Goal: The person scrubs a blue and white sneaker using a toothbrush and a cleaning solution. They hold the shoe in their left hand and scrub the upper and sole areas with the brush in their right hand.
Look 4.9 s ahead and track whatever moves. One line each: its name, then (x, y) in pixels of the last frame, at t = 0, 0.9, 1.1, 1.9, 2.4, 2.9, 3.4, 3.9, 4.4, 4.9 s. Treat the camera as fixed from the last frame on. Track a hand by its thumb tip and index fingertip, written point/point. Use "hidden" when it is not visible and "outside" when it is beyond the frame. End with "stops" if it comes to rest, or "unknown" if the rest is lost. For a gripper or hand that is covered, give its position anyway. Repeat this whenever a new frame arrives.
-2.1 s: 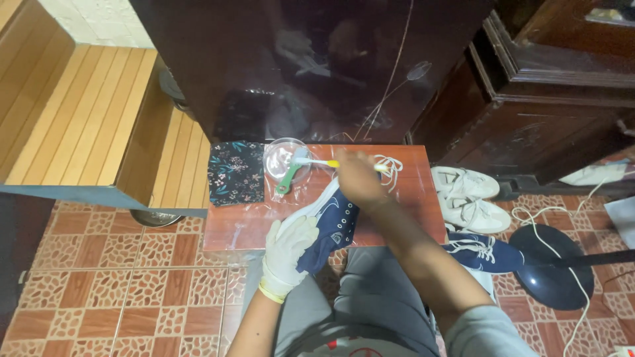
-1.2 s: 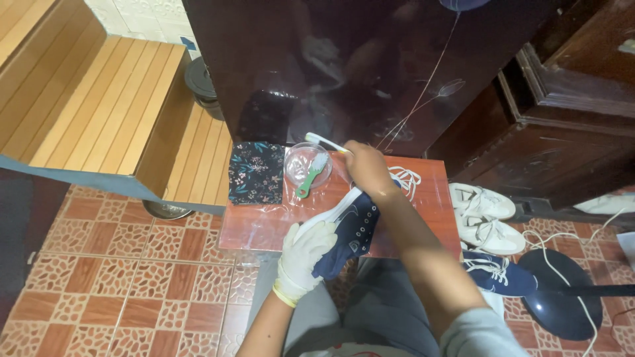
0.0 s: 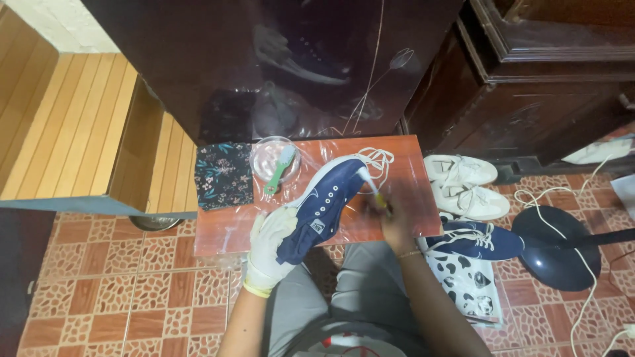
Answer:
white and yellow toothbrush: (378, 196) (379, 197) (373, 200) (372, 210) (384, 186) (378, 184) (377, 194) (354, 217) (367, 211) (349, 225)
right hand: (376, 207)/(379, 196) (381, 208)/(380, 199) (372, 207)/(372, 200) (378, 222)/(377, 208) (387, 196)/(393, 199) (378, 194)/(386, 197) (385, 209)/(385, 203) (360, 223)/(358, 213) (369, 218)/(365, 202) (356, 225)/(325, 209)

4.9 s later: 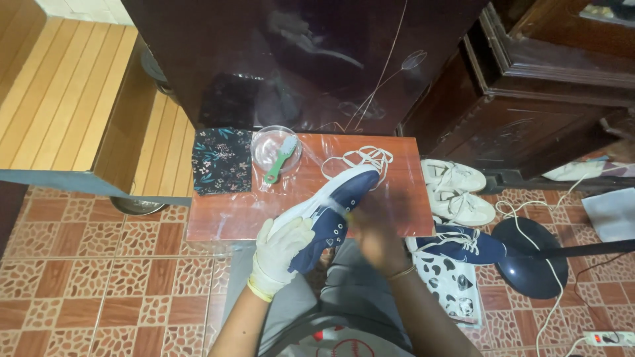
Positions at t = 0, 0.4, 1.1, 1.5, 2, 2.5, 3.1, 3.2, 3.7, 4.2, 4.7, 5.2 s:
white and yellow toothbrush: (351, 218) (373, 202) (362, 222) (358, 221) (353, 227) (311, 157) (297, 153) (295, 150) (348, 170) (354, 221) (370, 205) (363, 213)
left hand: (262, 232)/(278, 215) (260, 226)/(280, 213) (261, 222)/(285, 214) (262, 220)/(289, 211) (264, 217)/(290, 209) (262, 216)/(289, 207) (265, 215)/(290, 207) (264, 215)/(290, 207) (263, 214)/(290, 206) (269, 213)/(296, 207) (281, 216)/(303, 210) (293, 219)/(304, 210)
right hand: (357, 219)/(330, 201) (376, 215)/(379, 203) (369, 234)/(371, 220) (362, 233)/(364, 222) (355, 238)/(356, 228) (318, 164)/(312, 155) (300, 156)/(294, 150) (302, 155)/(295, 149) (362, 184)/(354, 174) (359, 234)/(358, 225) (379, 218)/(377, 208) (364, 218)/(367, 212)

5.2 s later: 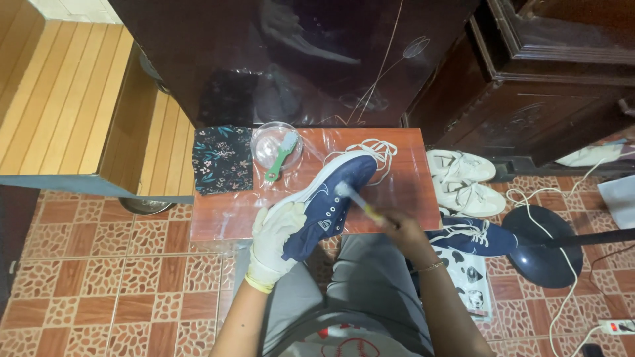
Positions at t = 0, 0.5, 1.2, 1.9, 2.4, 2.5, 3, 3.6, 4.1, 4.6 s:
white and yellow toothbrush: (369, 209) (350, 228) (366, 216) (356, 221) (356, 219) (368, 204) (352, 227) (366, 218) (359, 227) (365, 226)
left hand: (298, 218)/(308, 209) (313, 230)/(310, 216) (316, 227)/(321, 221) (310, 232)/(318, 222) (304, 222)/(302, 204) (307, 226)/(302, 204) (297, 219)/(305, 199) (305, 216)/(311, 203) stops
right hand: (370, 214)/(373, 207) (363, 241)/(358, 231) (372, 231)/(374, 220) (368, 234)/(371, 223) (367, 232)/(367, 217) (376, 220)/(380, 206) (361, 243)/(358, 234) (374, 231)/(372, 223) (371, 239)/(368, 232) (373, 237)/(372, 229)

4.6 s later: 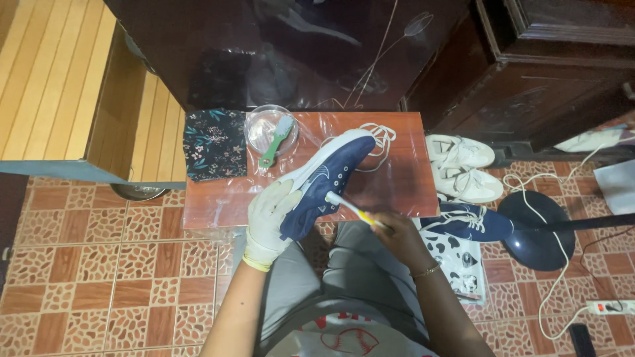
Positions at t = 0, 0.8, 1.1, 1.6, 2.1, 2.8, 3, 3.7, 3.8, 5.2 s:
white and yellow toothbrush: (361, 214) (345, 206) (339, 212) (363, 203) (359, 202) (325, 221) (342, 203) (350, 218) (356, 214) (297, 138)
left hand: (300, 207)/(305, 190) (300, 206)/(303, 192) (298, 207)/(302, 191) (313, 241)/(289, 201) (315, 234)/(272, 191) (310, 225)/(278, 178) (310, 224)/(279, 178) (312, 222)/(279, 176) (311, 222)/(279, 175) (306, 225)/(279, 177)
right hand: (369, 225)/(368, 217) (354, 220)/(349, 208) (348, 226)/(342, 214) (368, 216)/(367, 206) (365, 219)/(366, 204) (342, 235)/(331, 225) (353, 218)/(351, 213) (362, 237)/(357, 222) (365, 231)/(363, 216) (306, 141)/(303, 141)

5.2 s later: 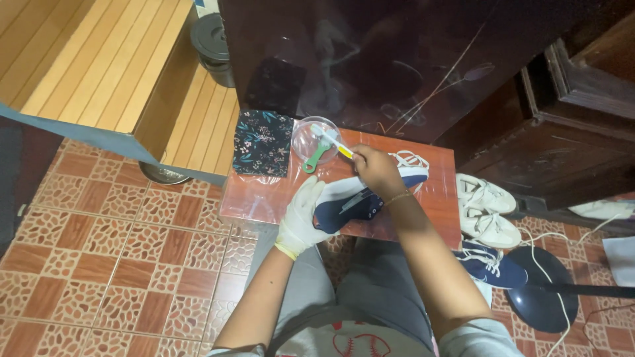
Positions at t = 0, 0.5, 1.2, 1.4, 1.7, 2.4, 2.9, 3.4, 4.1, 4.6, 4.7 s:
navy blue sneaker with white sole, unlaced: (361, 197) (365, 201) (376, 212) (380, 211) (377, 212) (371, 209) (367, 211) (370, 217) (374, 219) (363, 201) (352, 199)
white and yellow toothbrush: (344, 151) (377, 240) (376, 230) (373, 240) (382, 240) (391, 229) (387, 226) (389, 233) (366, 250) (384, 245) (401, 235)
left hand: (337, 234)/(322, 182) (358, 227)/(337, 175) (364, 246)/(352, 184) (364, 230)/(351, 184) (365, 252)/(351, 188) (359, 250)/(342, 197) (355, 266)/(320, 203) (352, 234)/(326, 204) (356, 242)/(345, 213) (330, 235)/(316, 198) (328, 230)/(306, 196)
right hand: (353, 155)/(349, 154) (396, 251)/(392, 245) (395, 247)/(392, 244) (391, 252)/(381, 240) (388, 256)/(388, 245) (394, 244)/(395, 234) (392, 240)/(393, 233) (393, 248)/(395, 243) (379, 266)/(375, 253) (395, 259)/(396, 264) (404, 255)/(404, 242)

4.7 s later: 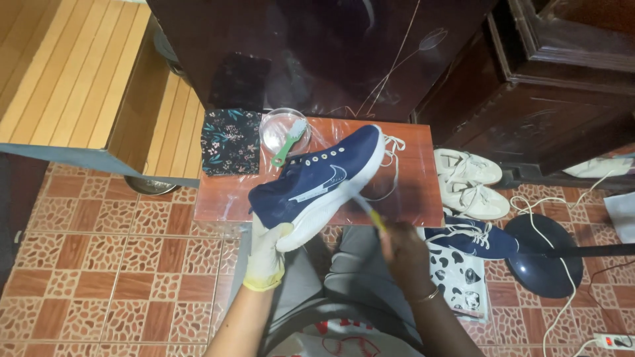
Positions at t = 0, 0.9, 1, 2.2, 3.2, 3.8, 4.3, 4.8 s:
navy blue sneaker with white sole, unlaced: (317, 185) (302, 189) (301, 200) (286, 203) (285, 200) (288, 202) (295, 204) (304, 206)
white and yellow toothbrush: (375, 216) (373, 201) (379, 188) (348, 185) (332, 226) (352, 197) (347, 203) (372, 192)
left hand: (295, 220)/(271, 187) (274, 233)/(252, 197) (275, 238)/(259, 207) (265, 235)/(249, 209) (257, 228)/(249, 209) (263, 233)/(248, 214) (276, 237)/(258, 217) (288, 242)/(261, 214)
right hand: (380, 235)/(378, 223) (381, 215)/(383, 209) (386, 202)/(387, 194) (354, 196)/(352, 189) (350, 239)/(336, 225) (369, 216)/(353, 197) (360, 217)/(351, 201) (382, 207)/(372, 188)

